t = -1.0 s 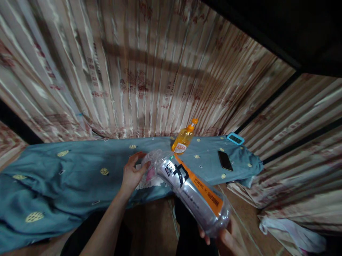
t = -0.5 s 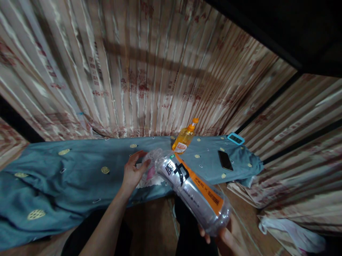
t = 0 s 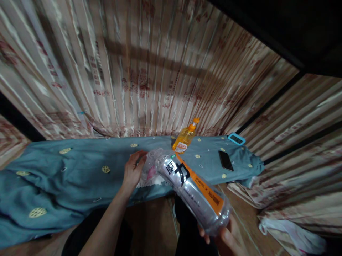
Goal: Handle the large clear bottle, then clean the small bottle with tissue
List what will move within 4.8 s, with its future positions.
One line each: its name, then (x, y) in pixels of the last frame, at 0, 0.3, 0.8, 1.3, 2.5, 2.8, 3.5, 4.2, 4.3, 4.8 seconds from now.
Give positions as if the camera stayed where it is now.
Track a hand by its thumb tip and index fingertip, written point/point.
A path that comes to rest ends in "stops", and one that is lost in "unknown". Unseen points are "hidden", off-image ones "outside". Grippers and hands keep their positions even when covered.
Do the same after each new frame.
left hand: (145, 156)/(147, 155) (146, 157)/(147, 154) (150, 160)/(147, 154) (152, 161)/(148, 154) (153, 163)/(148, 154) (153, 163)/(148, 155) (142, 155)/(145, 152) (139, 152)/(123, 144) stops
right hand: (223, 229)/(206, 206) (223, 230)/(205, 205) (223, 228)/(204, 203) (221, 229)/(204, 205) (224, 229)/(206, 207) (227, 230)/(207, 207) (224, 230)/(207, 213) (222, 228)/(206, 209) (222, 229)/(206, 209) (223, 230)/(206, 214)

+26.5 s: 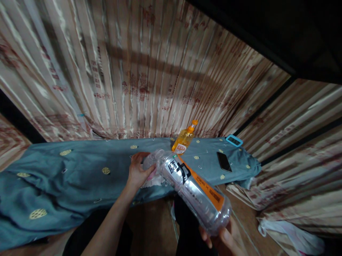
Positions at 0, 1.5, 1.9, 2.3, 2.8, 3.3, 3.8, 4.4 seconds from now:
right hand: (221, 229)/(205, 214) (222, 232)/(205, 206) (218, 230)/(205, 209) (222, 229)/(208, 211) (226, 225)/(211, 214) (226, 223)/(212, 214) (226, 226)/(209, 209) (227, 226)/(212, 204)

